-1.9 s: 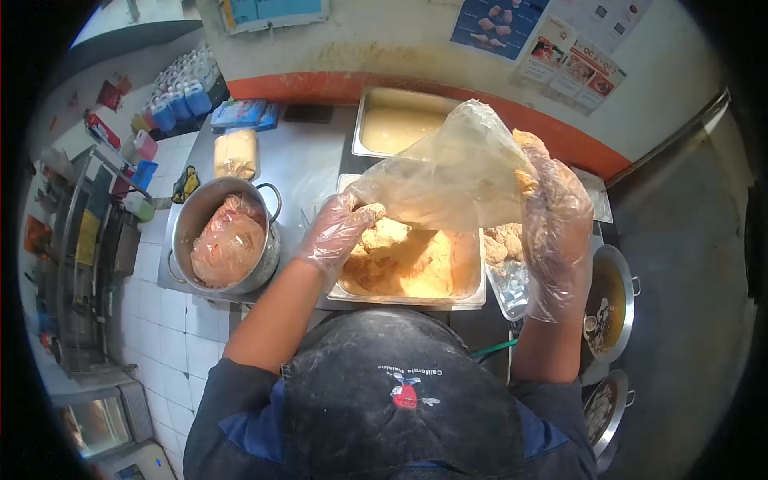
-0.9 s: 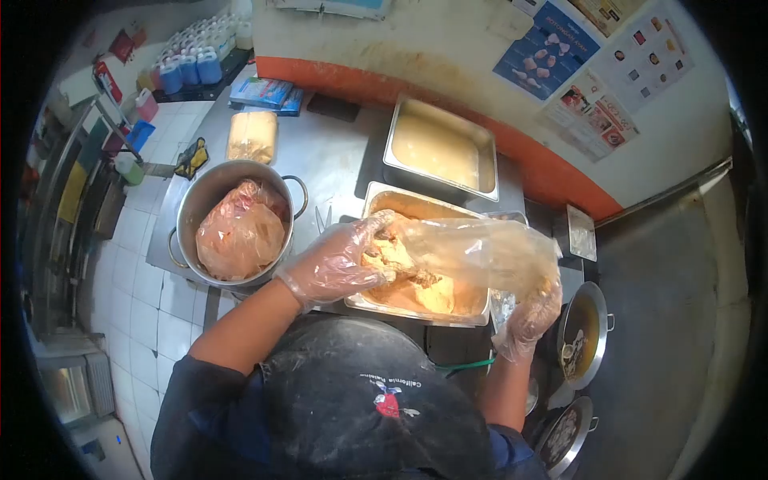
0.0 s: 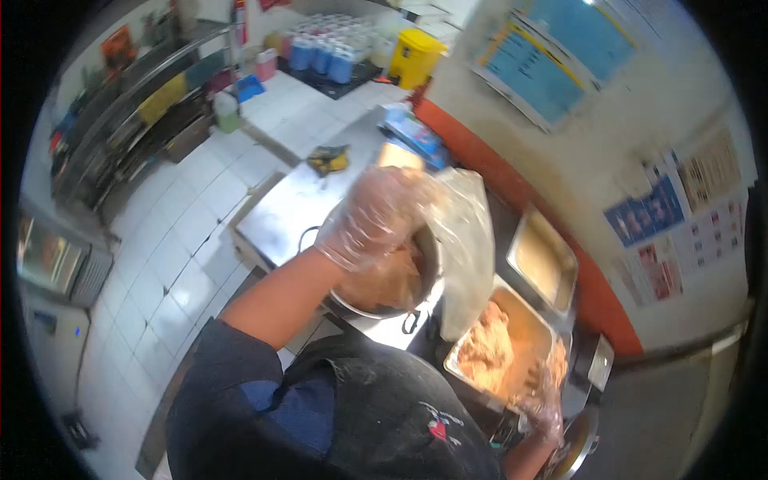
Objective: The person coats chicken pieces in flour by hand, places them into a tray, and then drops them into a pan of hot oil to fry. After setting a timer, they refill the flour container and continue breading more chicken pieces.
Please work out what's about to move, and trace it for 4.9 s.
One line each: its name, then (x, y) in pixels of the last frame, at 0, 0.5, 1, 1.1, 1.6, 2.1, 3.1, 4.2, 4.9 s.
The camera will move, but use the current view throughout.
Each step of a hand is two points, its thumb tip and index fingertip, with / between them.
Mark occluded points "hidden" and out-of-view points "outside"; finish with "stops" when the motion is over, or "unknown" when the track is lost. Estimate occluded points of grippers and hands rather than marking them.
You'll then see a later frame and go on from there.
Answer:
clear plastic bag: (462, 240) (233, 191) (252, 202) (252, 202) hidden hidden hidden hidden hidden
floured chicken pieces: (488, 348) (488, 348) (488, 348) (488, 348) (488, 348) (488, 348) (495, 336) (494, 328) (508, 339)
left hand: (421, 211)/(434, 199) (214, 213)/(214, 215) (243, 233)/(237, 235) (255, 263)/(249, 265) (237, 227)/(218, 217) (512, 376)/(510, 360) (501, 379)/(473, 373) (504, 347)/(483, 330) (511, 356)/(501, 336)
right hand: (516, 399)/(538, 363) (509, 377)/(523, 349) (489, 375)/(500, 348) (484, 379)/(499, 348) (519, 376)/(531, 360) (511, 377)/(508, 368) (464, 377)/(463, 378) (498, 339)/(494, 337) (513, 361)/(518, 338)

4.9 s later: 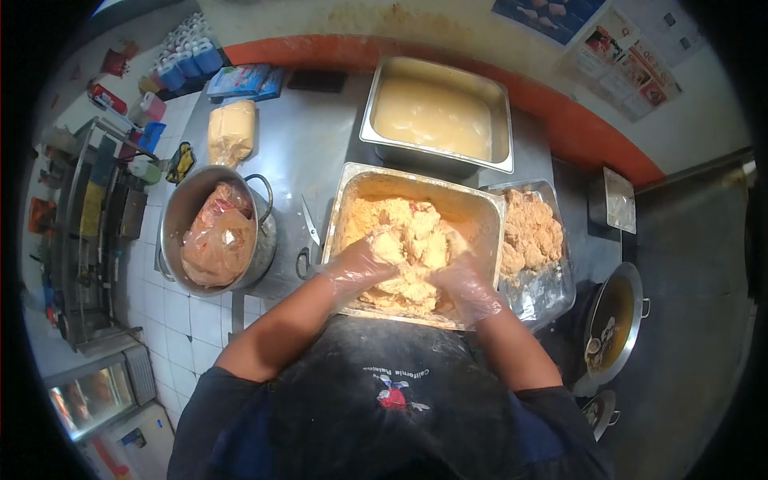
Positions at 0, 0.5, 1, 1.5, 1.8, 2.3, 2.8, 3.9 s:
left hand: (405, 267)/(403, 237) (398, 267)/(373, 246) (402, 288)/(368, 238) (394, 261)/(370, 239) (409, 223)/(379, 212) (414, 249)/(370, 230) (407, 252)/(382, 244) (391, 257)/(371, 249)
right hand: (419, 271)/(425, 231) (406, 242)/(409, 234) (404, 301)/(421, 298) (428, 253)/(438, 224) (428, 219)/(450, 218) (415, 251)/(437, 249) (409, 254)/(410, 255) (380, 270)/(381, 250)

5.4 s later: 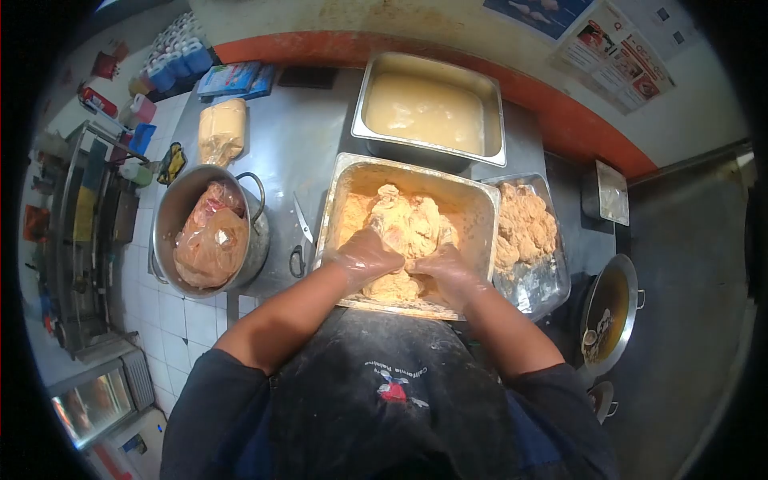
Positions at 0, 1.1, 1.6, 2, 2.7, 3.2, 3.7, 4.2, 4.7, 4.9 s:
left hand: (396, 262)/(381, 236) (376, 253)/(364, 224) (395, 238)/(368, 233) (392, 281)/(375, 213) (377, 213)/(354, 193) (407, 228)/(383, 205) (394, 274)/(357, 216) (400, 253)/(373, 213) (395, 228)/(362, 178) (403, 228)/(373, 199)
right hand: (410, 269)/(417, 252) (422, 253)/(449, 207) (416, 208)/(414, 206) (407, 273)/(424, 263) (441, 254)/(454, 228) (418, 241)/(440, 215) (422, 274)/(434, 253) (393, 269)/(395, 255) (420, 244)/(444, 217) (400, 228)/(413, 205)

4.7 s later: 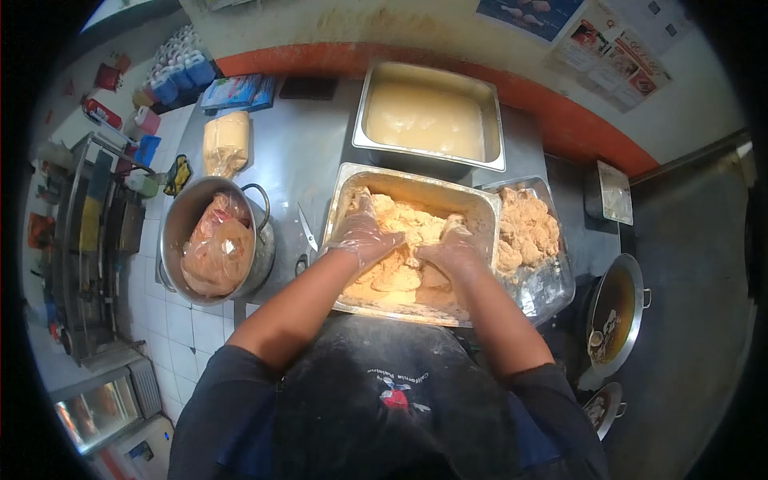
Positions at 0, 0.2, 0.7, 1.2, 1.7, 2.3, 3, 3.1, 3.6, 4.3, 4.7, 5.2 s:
floured chicken pieces: (409, 230) (405, 228) (412, 234) (406, 239) (408, 238) (412, 252) (416, 236) (414, 236) (405, 234) (420, 220) (413, 225) (409, 231)
left hand: (397, 235)/(364, 187) (405, 235)/(375, 207) (399, 253)/(359, 205) (400, 250)/(379, 225) (402, 240)/(372, 201) (386, 297)/(371, 231) (382, 267)/(372, 211) (372, 262)/(370, 208) (392, 298)/(375, 279) (408, 236)/(382, 195) (423, 221)/(376, 199) (401, 275)/(364, 210)
right hand: (422, 250)/(445, 223) (402, 235)/(415, 212) (412, 272)/(438, 259) (406, 269)/(417, 234) (409, 257)/(432, 231) (418, 296)/(447, 279) (438, 261)/(447, 241) (441, 259)/(449, 247) (406, 283)/(407, 276) (429, 241)/(432, 215) (416, 251)/(436, 228) (410, 295)/(435, 274)

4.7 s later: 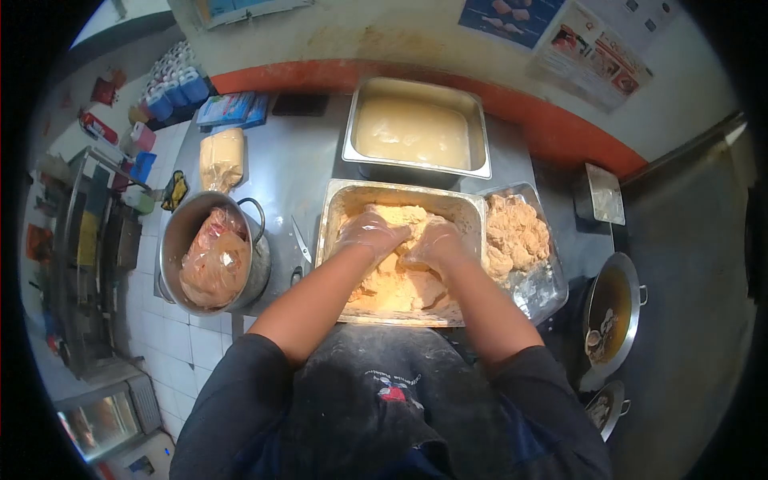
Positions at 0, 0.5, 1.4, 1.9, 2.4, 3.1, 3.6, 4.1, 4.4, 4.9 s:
floured chicken pieces: (403, 234) (399, 240) (398, 248) (400, 244) (405, 239) (399, 252) (396, 248) (399, 242) (394, 243) (395, 250)
left hand: (412, 230)/(367, 211) (392, 283)/(355, 221) (399, 295)/(358, 255) (397, 294)/(374, 264) (378, 267)/(358, 220) (379, 232)/(352, 233) (402, 279)/(372, 243) (386, 253)/(355, 240) (399, 243)/(373, 222) (393, 304)/(351, 244)
right hand: (407, 259)/(426, 236) (403, 303)/(427, 281) (409, 306)/(422, 299) (402, 309)/(402, 299) (437, 237)/(445, 225) (433, 221)/(427, 235) (393, 305)/(393, 265) (417, 273)/(433, 249) (395, 262)/(401, 225) (404, 307)/(429, 263)

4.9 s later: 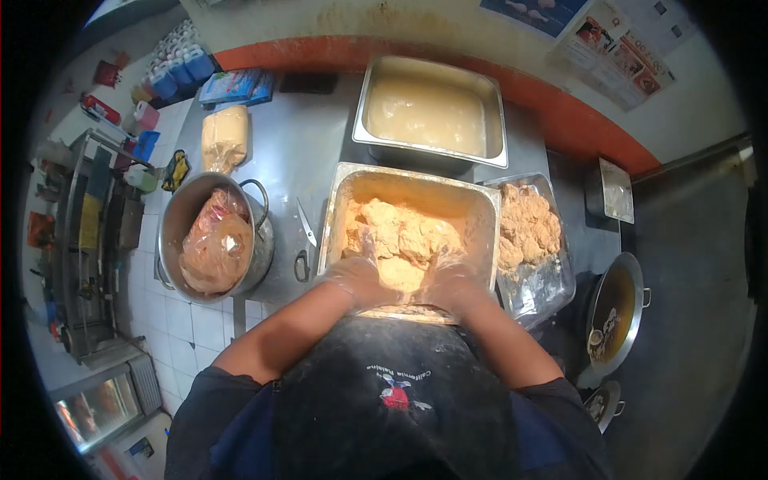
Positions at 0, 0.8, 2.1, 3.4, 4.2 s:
left hand: (401, 295)/(359, 230) (377, 240)/(373, 180) (415, 226)/(374, 195) (400, 249)/(396, 223) (399, 255)/(382, 216)
right hand: (412, 297)/(439, 252) (444, 249)/(455, 208) (419, 255)/(443, 212) (409, 275)/(408, 241) (427, 263)/(439, 244)

